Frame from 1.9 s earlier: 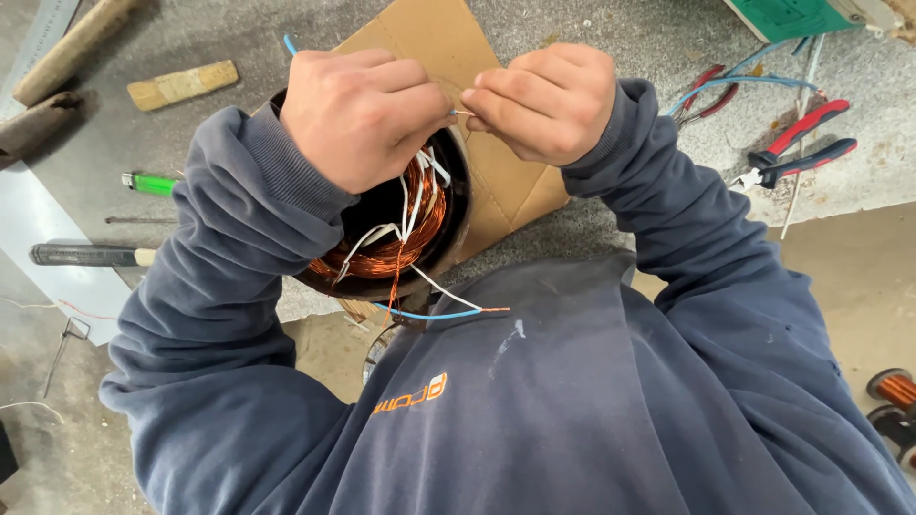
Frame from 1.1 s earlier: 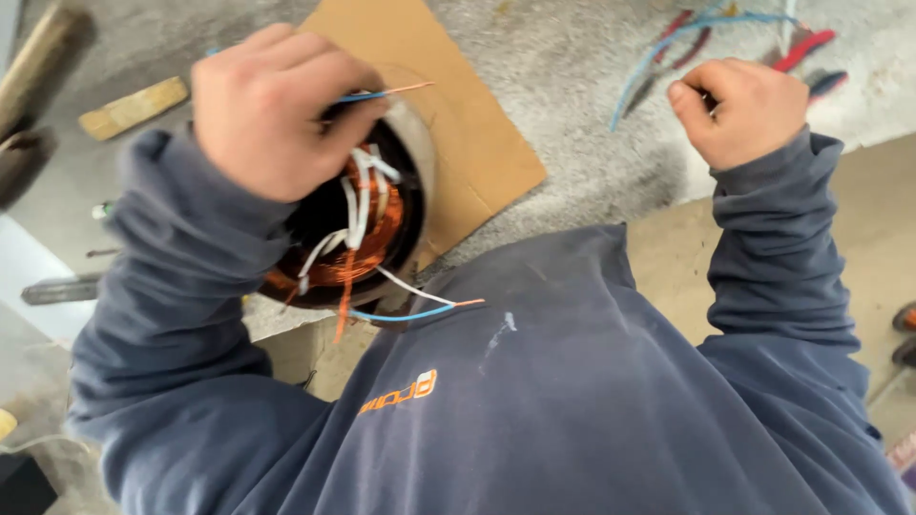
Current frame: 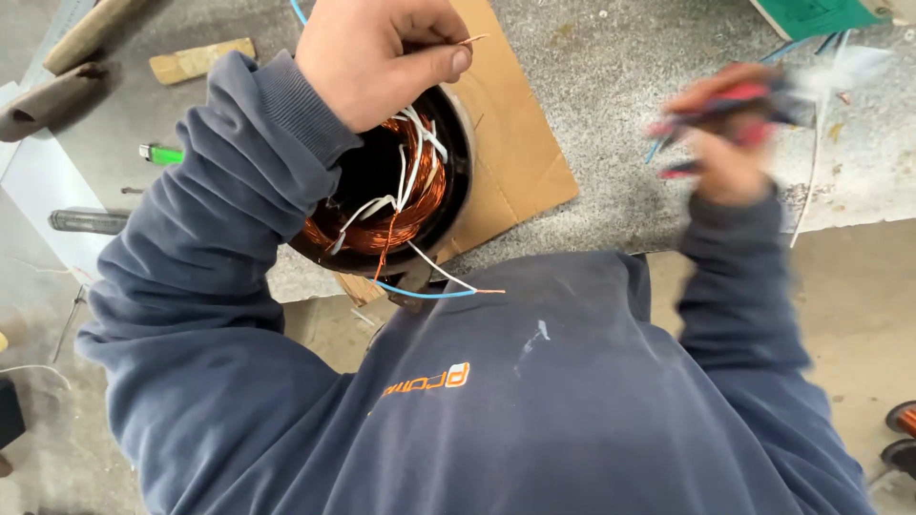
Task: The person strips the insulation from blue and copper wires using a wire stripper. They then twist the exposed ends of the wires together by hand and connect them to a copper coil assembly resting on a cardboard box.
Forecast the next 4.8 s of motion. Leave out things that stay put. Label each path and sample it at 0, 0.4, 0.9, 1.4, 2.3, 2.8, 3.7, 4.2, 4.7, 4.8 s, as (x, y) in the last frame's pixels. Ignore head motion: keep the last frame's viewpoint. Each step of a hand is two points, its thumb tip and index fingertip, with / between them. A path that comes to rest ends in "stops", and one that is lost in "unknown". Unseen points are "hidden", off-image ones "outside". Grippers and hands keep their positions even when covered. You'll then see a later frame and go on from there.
red and navy cutting pliers: (716, 122) (491, 43) (480, 43) (481, 52) hidden hidden (655, 66) (661, 32) outside outside
blue insulated wire: (299, 13) (277, 9) (275, 9) (271, 11) outside (206, 45) (202, 41) hidden hidden hidden
left hand: (459, 59)/(460, 46) (455, 66)/(456, 52) (456, 75)/(455, 62) (455, 83)/(458, 65) (443, 82)/(448, 69) (455, 63)/(473, 36) (451, 32)/(461, 24) (452, 11)/outside (478, 33)/(474, 21) (479, 33)/(476, 20)
right hand: (692, 134)/(722, 83) (497, 52)/outside (462, 44)/outside (461, 42)/(478, 5) unknown

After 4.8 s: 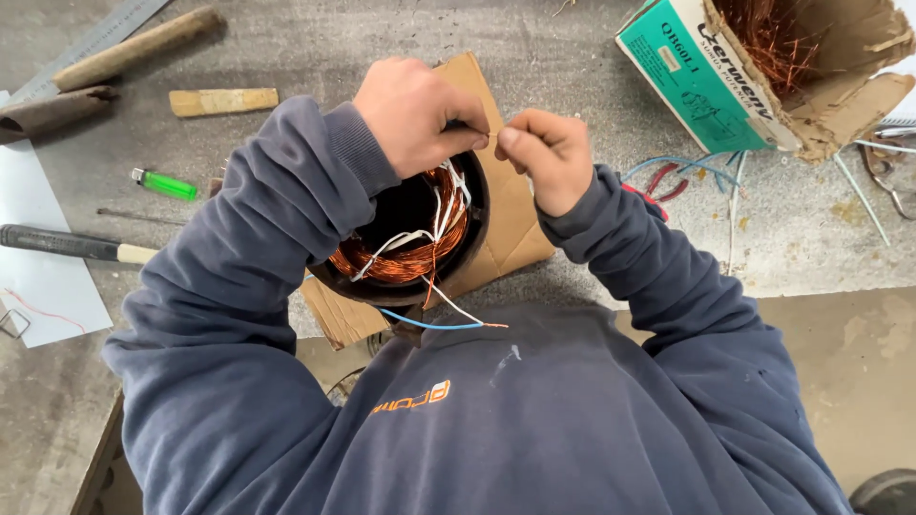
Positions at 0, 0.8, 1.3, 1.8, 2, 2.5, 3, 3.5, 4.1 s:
motor stator with copper coils: (405, 229) (405, 229) (405, 229) (356, 151) (364, 145) (371, 120) (333, 74) (371, 97) (344, 103)
flat cardboard sheet: (497, 236) (497, 236) (497, 236) (497, 236) (364, 275) (370, 247) (369, 189) (400, 212) (391, 218)
left hand: (479, 141)/(476, 132) (481, 125)/(479, 113) (219, 110)/(216, 44) (177, 154)/(198, 120) (210, 155)/(261, 139) (236, 169)/(275, 163) (345, 252)/(337, 217) (245, 116)/(266, 95) (258, 146)/(262, 96)
right hand: (506, 138)/(503, 149) (502, 121)/(509, 122) (510, 192)/(501, 199) (449, 246)/(468, 157) (440, 236)/(471, 143) (451, 162)/(451, 83) (455, 32)/(437, 2) (477, 182)/(510, 111) (475, 155)/(483, 103)

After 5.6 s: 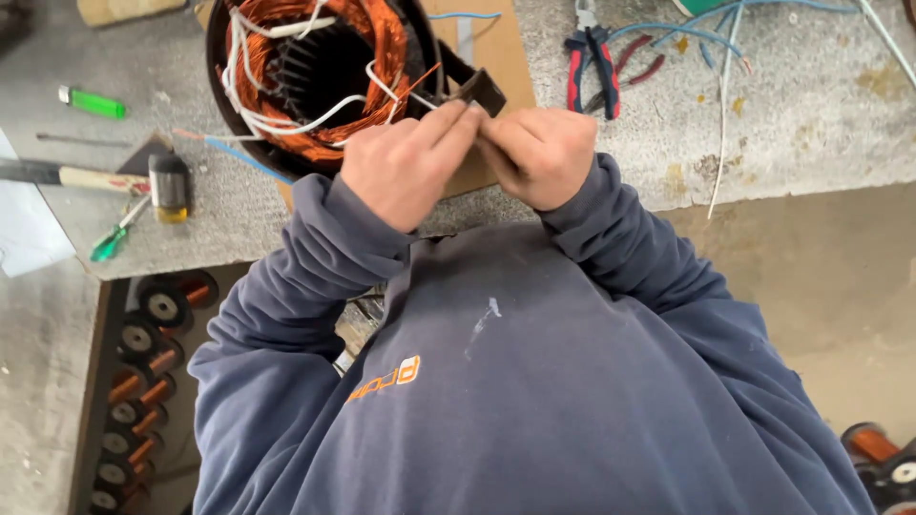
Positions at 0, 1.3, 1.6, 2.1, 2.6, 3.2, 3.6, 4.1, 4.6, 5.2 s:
blue insulated wire: (676, 27) (676, 27) (676, 27) (672, 20) (582, 103) (464, 201) (450, 184) (461, 193) (581, 209) (579, 254)
white sleeved copper lead wire: (422, 100) (470, 86) stops
left hand: (443, 153)/(470, 106) (508, 209)/(513, 198) (544, 241)/(539, 226) (533, 203)/(530, 198) (581, 149)/(587, 82) (460, 207)/(470, 196) (399, 169)/(407, 155) (362, 183)/(370, 177) (461, 220)/(466, 211) (635, 222)/(614, 206)
right hand: (482, 137)/(485, 126) (614, 92)/(618, 87) (662, 55)/(670, 30) (708, 63)/(711, 59) (598, 168)/(597, 155) (573, 199)/(568, 205) (593, 204)/(584, 205) (669, 190)/(659, 191) (689, 140)/(671, 118) (638, 197)/(632, 193)

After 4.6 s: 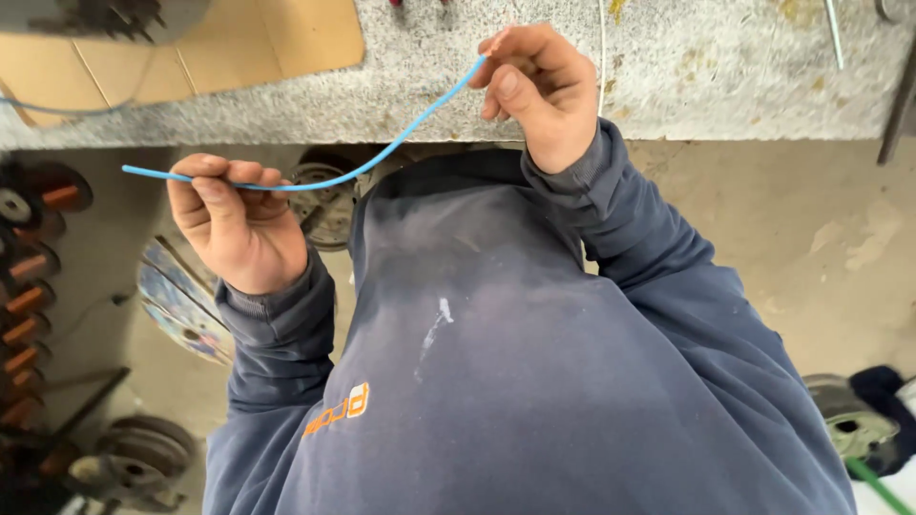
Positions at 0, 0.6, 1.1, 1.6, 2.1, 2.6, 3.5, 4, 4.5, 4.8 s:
blue insulated wire: (336, 180) (320, 249) (393, 180) (337, 184) (317, 207) (319, 194) (354, 208) (326, 204) (116, 191) outside
left hand: (199, 182)/(210, 168) (444, 188)/(415, 166) (401, 189)/(415, 194) (368, 178)/(372, 174) (360, 206)/(381, 222) (361, 194)/(357, 190) (373, 198)/(387, 211) (362, 192)/(376, 195) (189, 179)/(181, 170) (141, 45)/(100, 16)
right hand: (505, 79)/(490, 43) (444, 157)/(440, 149) (650, 54)/(644, 39) (390, 169)/(397, 144) (559, 113)/(560, 103) (387, 174)/(398, 173) (411, 193)/(412, 183) (376, 200)/(362, 179) outside (359, 50)/(357, 37)

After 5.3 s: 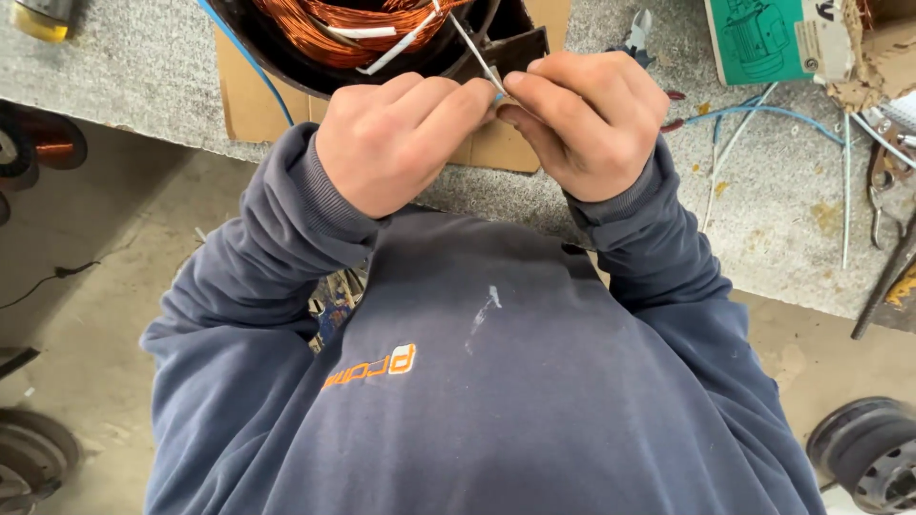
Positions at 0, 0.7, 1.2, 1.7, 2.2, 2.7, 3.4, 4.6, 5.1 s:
blue insulated wire: (499, 99) (512, 107) (538, 121) (566, 137) (572, 133) (577, 130) (578, 140) (571, 134) (567, 134)
white sleeved copper lead wire: (477, 54) (472, 51) (510, 45) (546, 64) (537, 74) (568, 73) (564, 68) (560, 69) (547, 66)
left hand: (466, 120)/(474, 100) (470, 110)/(504, 78) (516, 97)/(538, 84) (540, 102)/(547, 100) (533, 111)/(548, 102) (539, 104)/(572, 95) (536, 109)/(572, 106) (566, 107)/(577, 112) (565, 107)/(577, 112)
right hand: (507, 106)/(519, 77) (511, 116)/(527, 94) (538, 117)/(524, 135) (525, 173)/(594, 125) (554, 139)/(533, 145) (573, 146)/(603, 118) (577, 149)/(556, 131) (563, 146)/(583, 132) (580, 145)/(541, 153)

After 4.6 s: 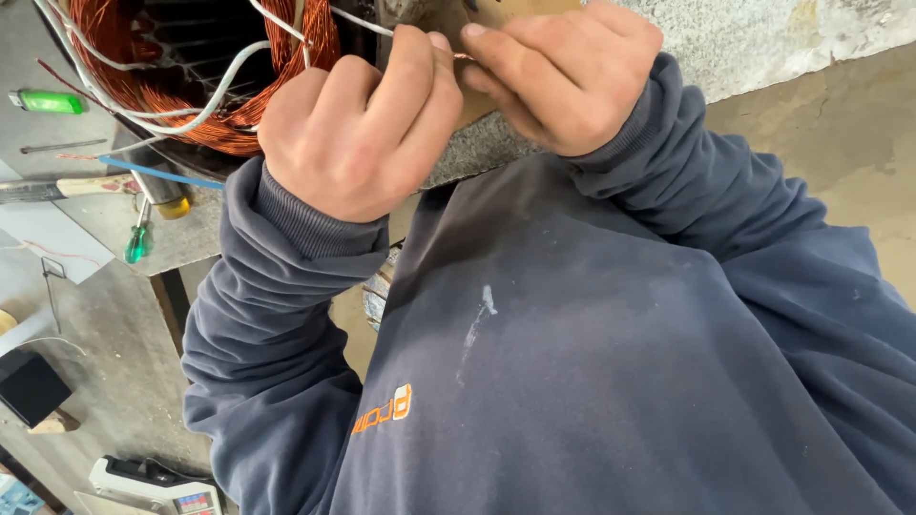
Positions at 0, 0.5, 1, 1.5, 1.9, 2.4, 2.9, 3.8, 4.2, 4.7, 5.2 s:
red and navy cutting pliers: outside outside outside outside outside outside outside (482, 19) (451, 7) (443, 3) (438, 3)
blue insulated wire: (461, 57) (467, 53) (467, 57) (465, 64) (470, 65) (455, 56) (423, 75) (394, 212) (388, 217) hidden hidden
white sleeved copper lead wire: (364, 23) (362, 23) (366, 29) (364, 37) (381, 33) (354, 33) (289, 59) (377, 113) (259, 122) (266, 111) (260, 110)
left hand: (409, 50)/(425, 44) (410, 49)/(425, 45) (408, 66)/(423, 42) (407, 62)/(420, 57) (419, 75)/(428, 54) (399, 56)/(409, 47) (385, 113)/(372, 53) (350, 147)/(335, 104) (349, 143)/(320, 102) (361, 139)/(336, 97) (350, 129)/(323, 94)
right hand: (488, 59)/(483, 35) (507, 41)/(488, 74) (498, 53)/(493, 37) (503, 70)/(491, 73) (507, 51)/(502, 33) (493, 40)/(477, 85) outside (482, 16)/outside outside outside outside

